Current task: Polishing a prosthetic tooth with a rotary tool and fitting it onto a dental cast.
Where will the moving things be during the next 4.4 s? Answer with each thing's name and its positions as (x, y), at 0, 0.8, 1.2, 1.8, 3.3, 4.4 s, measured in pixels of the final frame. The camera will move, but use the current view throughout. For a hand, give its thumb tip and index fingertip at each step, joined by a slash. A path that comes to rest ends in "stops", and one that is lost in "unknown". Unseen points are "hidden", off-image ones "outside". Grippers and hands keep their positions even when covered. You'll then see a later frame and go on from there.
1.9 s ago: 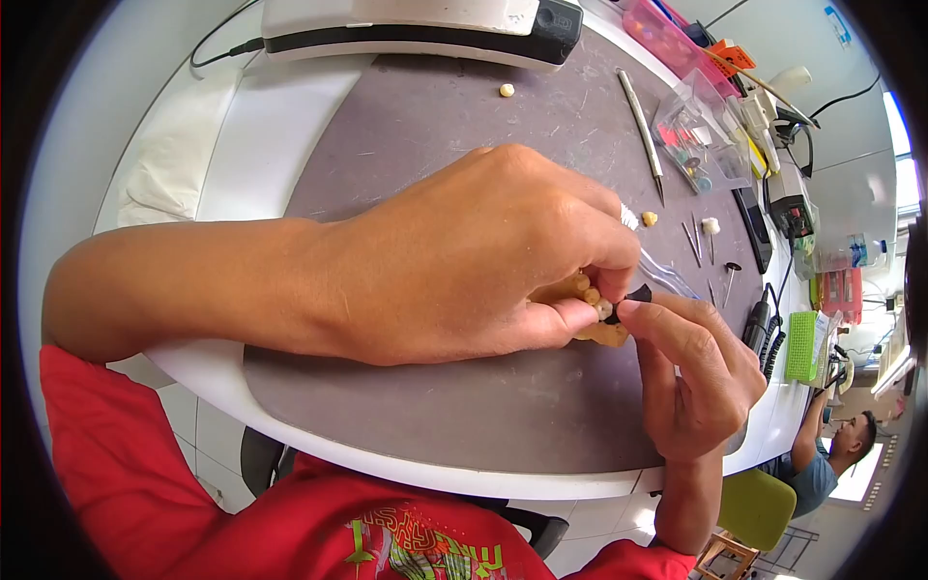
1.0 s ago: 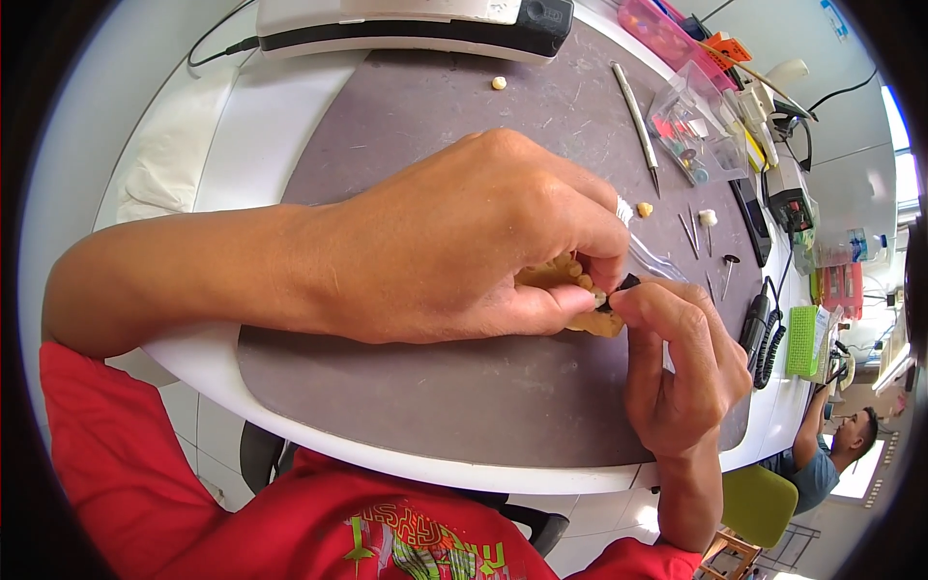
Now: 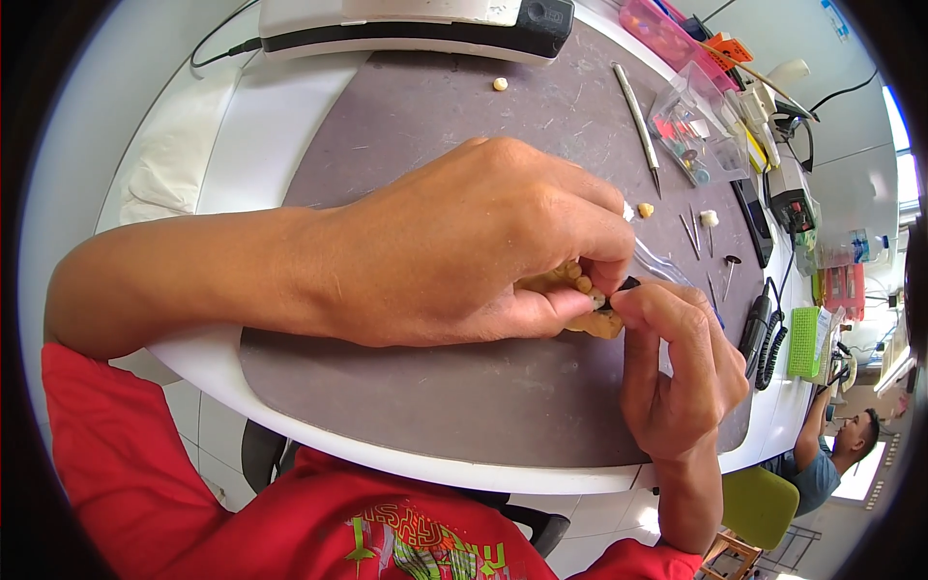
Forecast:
yellow dental cast: (574, 296) (571, 292) (580, 294) (556, 280) stops
prosthetic tooth crown: (596, 299) (598, 294) (605, 264) (614, 216) (617, 424) hidden
black rotary handpiece: (755, 325) (755, 325) (755, 325) (812, 361) (636, 538) (636, 540)
dark scrap of articulating paper: (624, 289) (674, 254) stops
left hand: (563, 302)/(591, 285) (564, 301)/(592, 283) (569, 302)/(592, 283) (600, 232)/(601, 214) (605, 426)/(610, 417) unknown
right hand: (625, 306)/(627, 288) (701, 275)/(698, 226) (774, 335)/(780, 359) (799, 362)/(773, 375) (600, 504)/(649, 475) (598, 511)/(644, 478)

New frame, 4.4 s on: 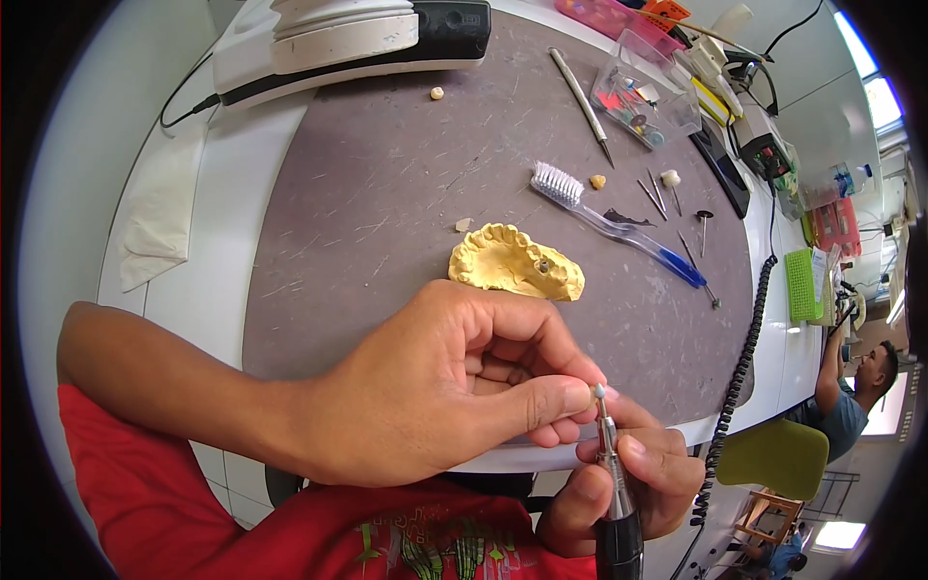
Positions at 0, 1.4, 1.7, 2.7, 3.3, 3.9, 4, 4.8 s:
prosthetic tooth crown: hidden (588, 395) (585, 398) (584, 383) (579, 379) (576, 384) stops
black rotary handpiece: (616, 503) (617, 503) (612, 503) (666, 503) (664, 503) (656, 507) stops
right hand: (587, 481)/(634, 443) (587, 484)/(634, 440) (586, 483)/(631, 441) (665, 487)/(663, 425) (657, 478)/(657, 422) (630, 483)/(647, 434) (628, 482)/(646, 433) (612, 486)/(637, 432)

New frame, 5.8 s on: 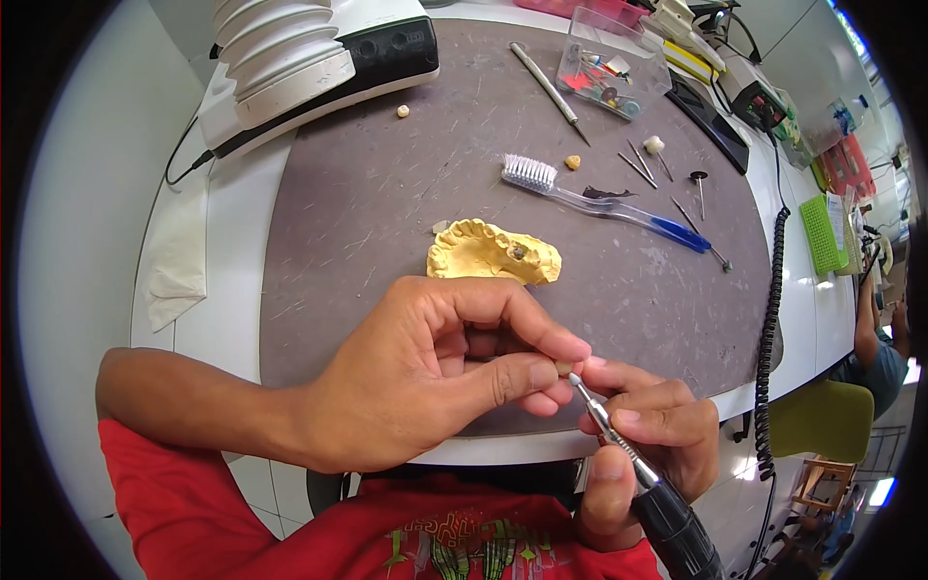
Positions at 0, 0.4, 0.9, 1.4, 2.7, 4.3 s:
black rotary handpiece: (652, 490) (649, 490) (657, 491) (705, 479) (678, 470) (662, 471)
left hand: (544, 382)/(568, 357) (548, 376)/(569, 351) (546, 368)/(567, 346) (496, 403)/(523, 385) (542, 368)/(564, 353) (538, 372)/(576, 327)
right hand: (595, 468)/(632, 416) (575, 473)/(624, 416) (597, 480)/(634, 420) (704, 458)/(693, 400) (669, 444)/(672, 390) (643, 447)/(659, 392)

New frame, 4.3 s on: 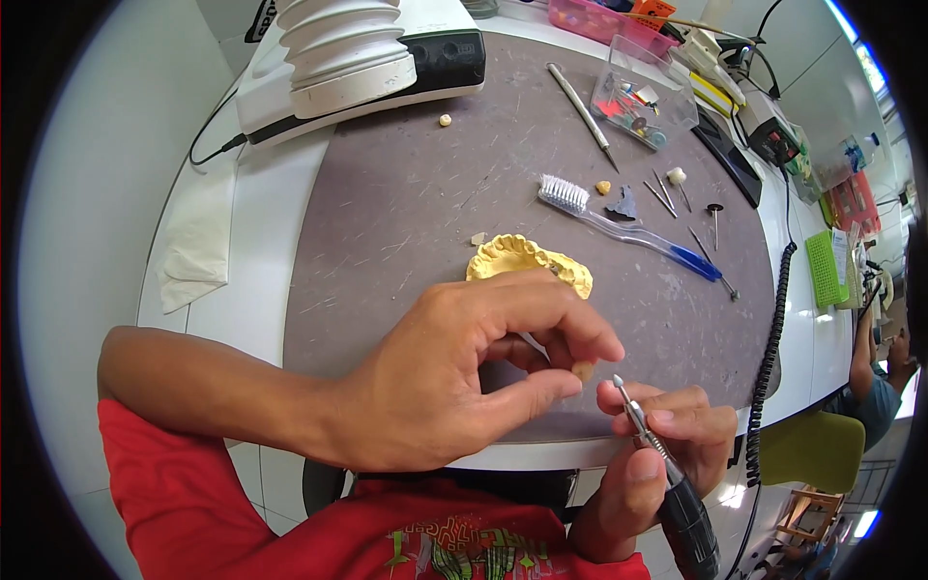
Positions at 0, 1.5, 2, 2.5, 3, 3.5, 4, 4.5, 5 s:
yellow dental cast: (528, 264) (528, 264) (545, 289) (551, 297) (557, 297) (557, 299) (550, 297) (541, 287) (541, 283)
prosthetic tooth crown: (583, 371) (552, 267) (557, 266) (585, 289) (591, 288) (592, 297) (582, 295) (572, 292) (572, 287)
black rotary handpiece: (673, 483) (746, 254) stops
left hand: (562, 387)/(602, 346) (536, 284)/(585, 205) (517, 313)/(562, 216) (520, 330)/(546, 257) (522, 329)/(550, 260) (516, 329)/(543, 260) (510, 324)/(542, 255) (503, 308)/(532, 243) (505, 308)/(534, 239)
right hand: (658, 461)/(670, 412) (680, 303)/(685, 262) (586, 281)/(586, 263) (599, 298)/(606, 284) (604, 298)/(608, 286) (600, 296)/(603, 287) (587, 300)/(597, 299) (610, 289)/(599, 282) (595, 314)/(592, 279)

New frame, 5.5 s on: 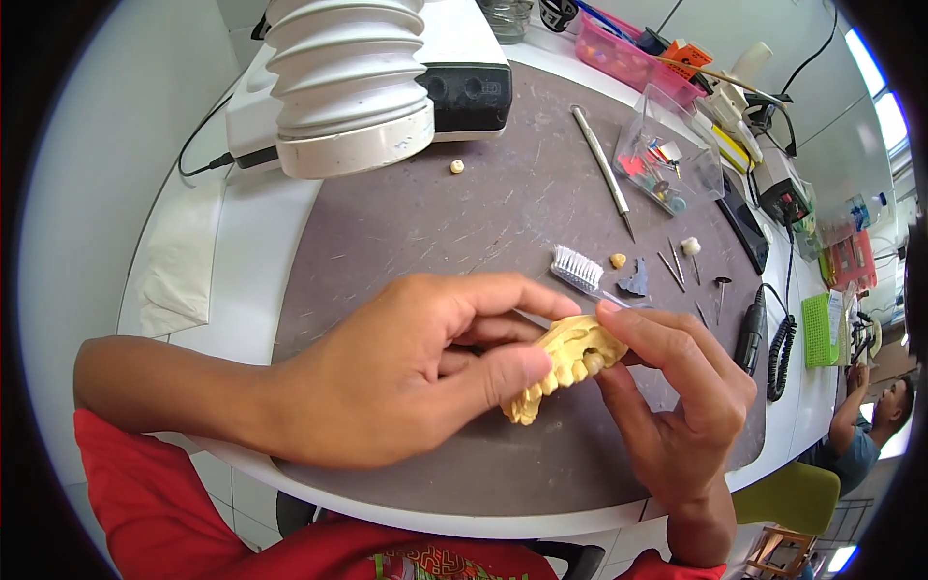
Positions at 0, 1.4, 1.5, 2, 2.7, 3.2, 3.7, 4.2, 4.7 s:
yellow dental cast: (566, 362) (566, 372) (565, 372) (525, 369) (515, 348) (527, 355) stops
prosthetic tooth crown: (593, 362) (589, 386) (588, 385) (527, 357) (515, 328) (528, 334) stops
black rotary handpiece: (750, 336) (750, 336) (750, 336) (750, 336) (738, 352) (742, 325) stops
left hand: (545, 402)/(573, 305) (547, 432)/(582, 327) (544, 436)/(581, 325) (532, 426)/(539, 345) (541, 406)/(508, 320) (551, 408)/(523, 322) stops
right hand: (605, 359)/(609, 307) (592, 396)/(604, 316) (592, 396)/(602, 315) (742, 317)/(744, 274) (729, 410)/(757, 368) (756, 349)/(769, 312) (658, 278)/(644, 249) (661, 296)/(653, 259) (661, 300)/(667, 280)

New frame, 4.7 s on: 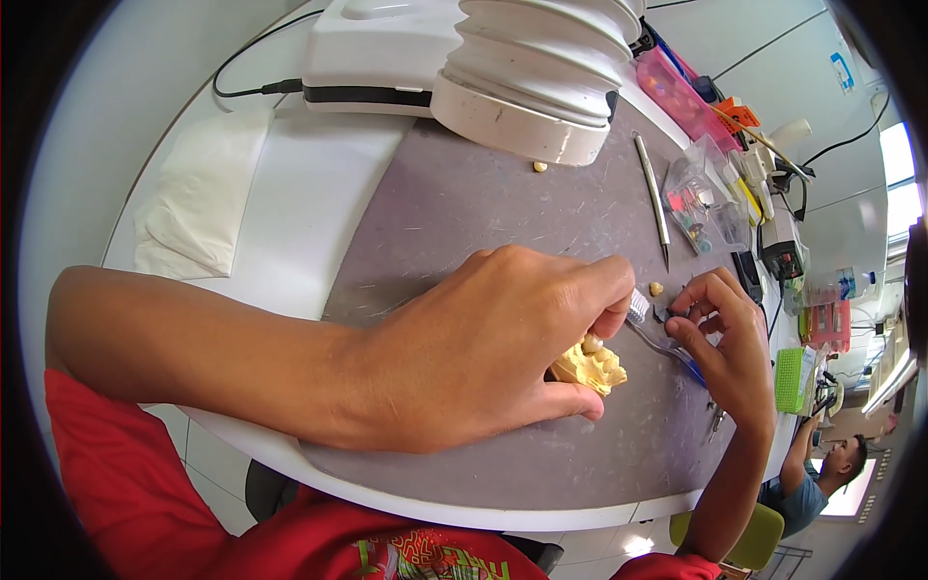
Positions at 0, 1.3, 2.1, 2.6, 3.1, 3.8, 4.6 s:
prosthetic tooth crown: (592, 344) (598, 372) (594, 373) (584, 369) (582, 364) stops
dark scrap of articulating paper: (666, 312) (621, 393) (578, 443) (573, 443) (569, 441) (572, 440) (652, 334)
left hand: (592, 406)/(588, 330) (570, 387)/(576, 359) (578, 379)/(579, 360) (566, 381)/(572, 358) (563, 374)/(570, 356) (557, 371)/(568, 352) (560, 371)/(568, 347)
right hand: (675, 327)/(684, 310) (621, 400)/(635, 385) (594, 432)/(598, 423) (590, 434)/(599, 431) (589, 433)/(596, 428) (591, 426)/(595, 421) (669, 341)/(679, 334)

